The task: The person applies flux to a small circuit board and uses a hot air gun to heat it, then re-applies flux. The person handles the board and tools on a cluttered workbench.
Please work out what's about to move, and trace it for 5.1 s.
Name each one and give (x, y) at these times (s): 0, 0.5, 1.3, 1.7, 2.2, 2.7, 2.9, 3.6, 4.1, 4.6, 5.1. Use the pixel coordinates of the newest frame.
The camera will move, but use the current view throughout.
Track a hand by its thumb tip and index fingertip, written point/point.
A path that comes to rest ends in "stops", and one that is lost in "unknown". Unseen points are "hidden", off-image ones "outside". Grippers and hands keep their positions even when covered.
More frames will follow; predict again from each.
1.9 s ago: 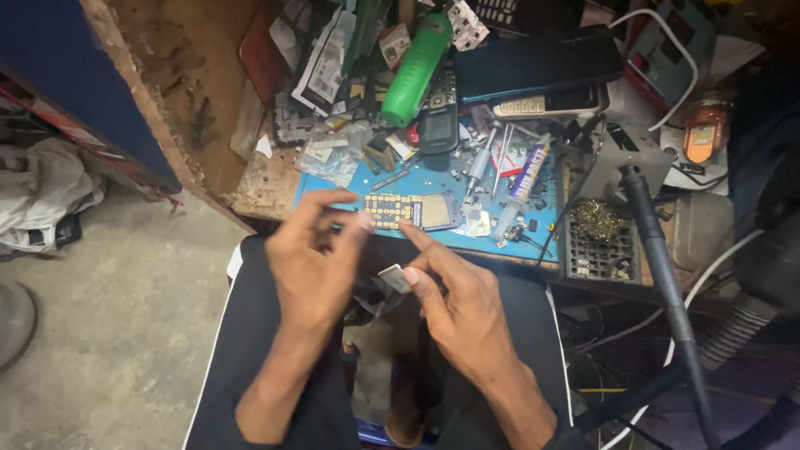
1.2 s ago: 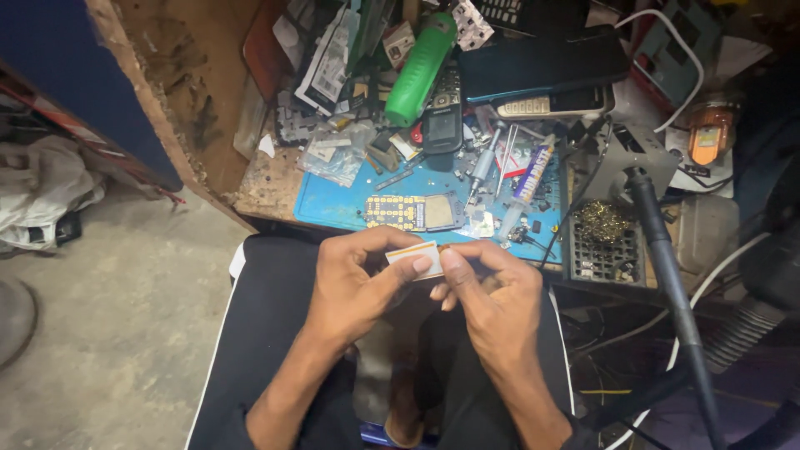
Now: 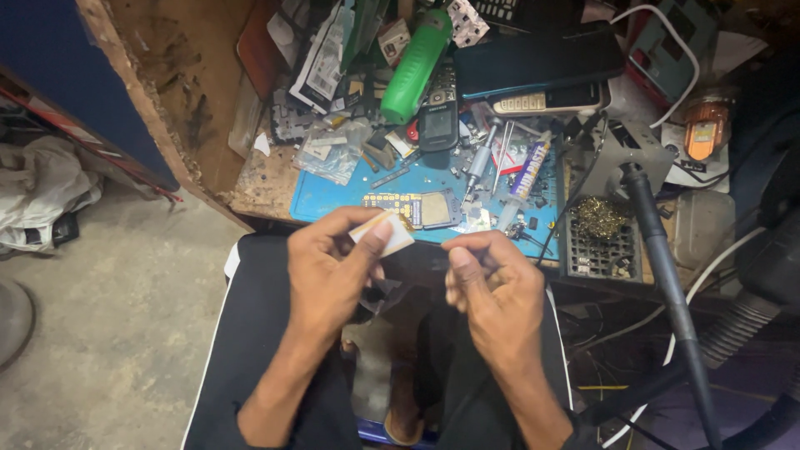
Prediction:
small phone LCD screen with orange flex cable: (384, 234) (357, 217) (422, 257) (374, 229) (352, 215) (320, 188) (331, 187) stops
flux syringe with purple label: (524, 183) (524, 183) (524, 183) (524, 183) (524, 183) (524, 183) (524, 183) (524, 183) (524, 183) (522, 186) (403, 208)
left hand: (388, 226)/(388, 217) (360, 211)/(362, 200) (424, 249)/(428, 236) (365, 209)/(372, 208) (361, 217)/(349, 208) (322, 192)/(314, 173) (355, 206)/(329, 178) (408, 232)/(400, 181) (419, 245)/(424, 224) (416, 241)/(421, 220) (372, 213)/(391, 182)
right hand: (452, 252)/(446, 248) (423, 269)/(419, 264) (455, 252)/(444, 255) (453, 249)/(445, 257) (440, 255)/(431, 237) (444, 254)/(432, 243) (449, 253)/(443, 237) (433, 260)/(442, 217) (490, 249)/(498, 215) (497, 242)/(494, 221) (424, 296)/(409, 283)

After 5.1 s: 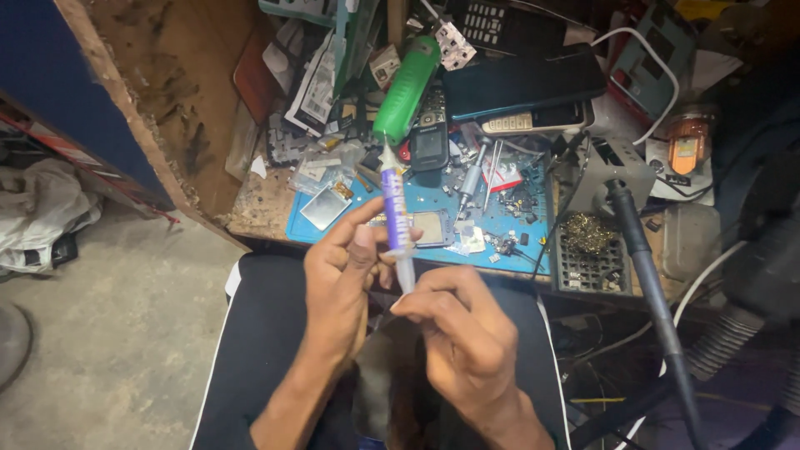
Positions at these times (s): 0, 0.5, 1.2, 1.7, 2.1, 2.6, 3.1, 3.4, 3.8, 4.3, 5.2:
flux syringe with purple label: (398, 225) (404, 245) (468, 263) (490, 239) (490, 252) (489, 259) (466, 265) (464, 265) (465, 264) (460, 259) (461, 241)
left hand: (368, 230)/(387, 198) (389, 251)/(405, 236) (415, 252)/(426, 268) (400, 243)/(389, 195) (397, 243)/(389, 205) stops
right hand: (420, 311)/(404, 298) (380, 362)/(403, 245) (563, 311)/(478, 254) (601, 277)/(510, 238) (607, 266)/(512, 243) (604, 268)/(507, 283) (561, 283)/(472, 287) (553, 280)/(473, 288) (554, 270)/(477, 284) (548, 250)/(472, 275) (543, 207)/(475, 252)

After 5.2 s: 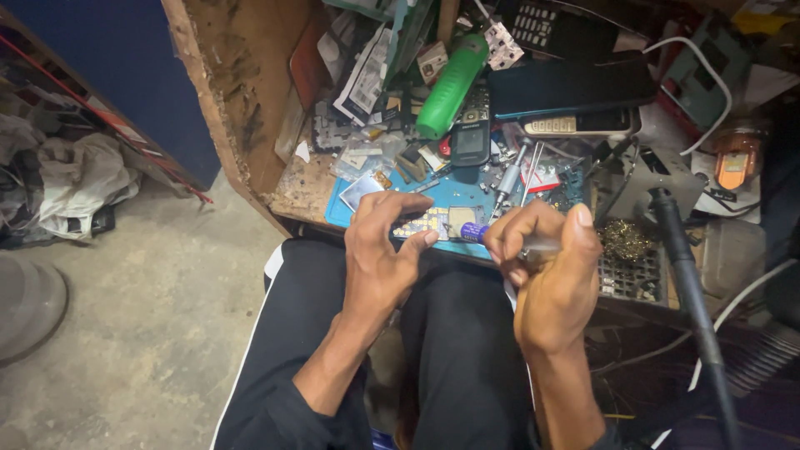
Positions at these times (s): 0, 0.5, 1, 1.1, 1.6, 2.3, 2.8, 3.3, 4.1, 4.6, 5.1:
flux syringe with purple label: (502, 239) (498, 258) (501, 267) (502, 268) (499, 265) (501, 261) (501, 255) (512, 259) (518, 272) (505, 261) (506, 266)
right hand: (591, 210)/(515, 252) (587, 251)/(509, 279) (588, 271)/(508, 293) (590, 270)/(509, 292) (584, 266)/(507, 291) (588, 259)/(507, 286) (585, 245)/(509, 285) (618, 269)/(522, 297) (628, 282)/(529, 305) (604, 280)/(515, 299) (598, 285)/(512, 302)

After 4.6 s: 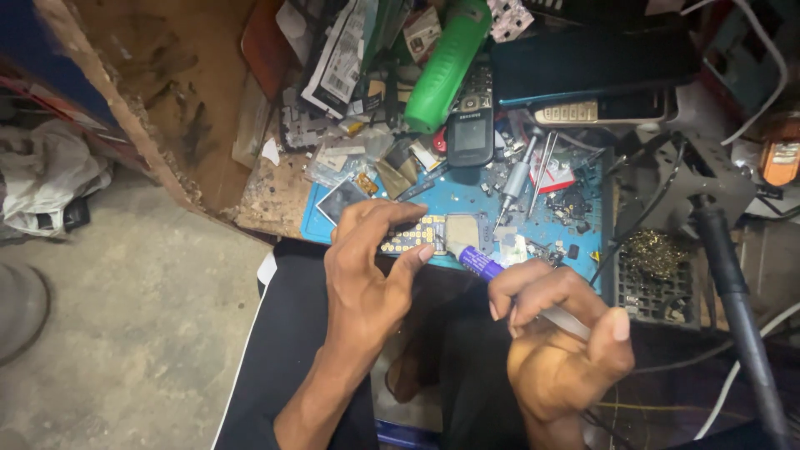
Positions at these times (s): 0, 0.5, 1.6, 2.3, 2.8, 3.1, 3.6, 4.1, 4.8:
flux syringe with purple label: (510, 285) (511, 292) (511, 298) (504, 296) (508, 304) (507, 298) (503, 297) (497, 297) (504, 311)
right hand: (633, 319)/(522, 328) (626, 327)/(518, 332) (633, 344)/(512, 332) (614, 339)/(503, 328) (624, 345)/(503, 337) (617, 339)/(501, 331) (612, 340)/(497, 331) (604, 349)/(498, 334) (623, 358)/(501, 345)

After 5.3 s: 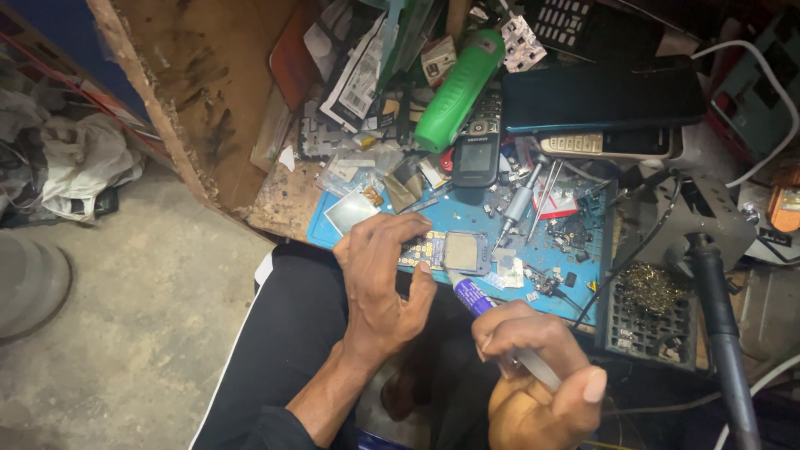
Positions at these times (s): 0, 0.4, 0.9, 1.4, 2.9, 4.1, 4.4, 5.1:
right hand: (608, 378)/(497, 347) (610, 375)/(496, 347) (625, 386)/(507, 343) (599, 364)/(499, 329) (618, 370)/(506, 339) (594, 370)/(487, 331) (599, 374)/(488, 339) (611, 393)/(494, 356)

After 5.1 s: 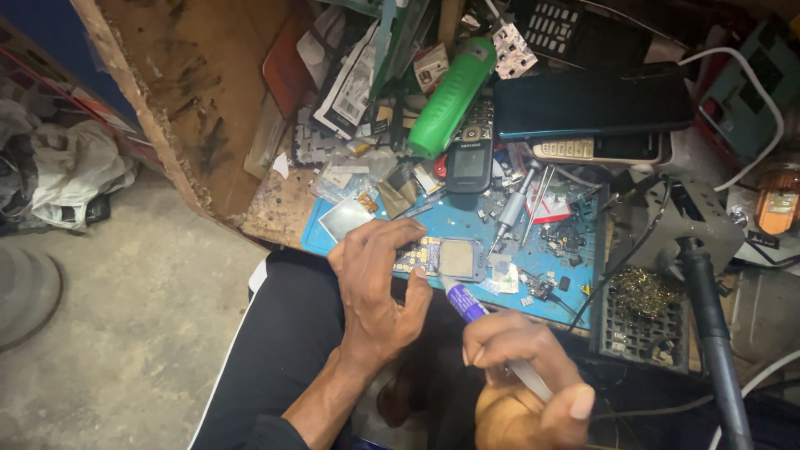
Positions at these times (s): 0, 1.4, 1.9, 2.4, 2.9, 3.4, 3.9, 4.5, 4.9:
flux syringe with purple label: (492, 334) (490, 334) (497, 338) (497, 333) (494, 335) (493, 331) (487, 321) (494, 327) (488, 317)
right hand: (602, 395)/(488, 360) (588, 386)/(485, 367) (604, 384)/(497, 363) (601, 385)/(496, 361) (604, 384)/(495, 360) (597, 389)/(492, 359) (585, 380)/(484, 348) (592, 387)/(486, 350) (574, 378)/(480, 342)

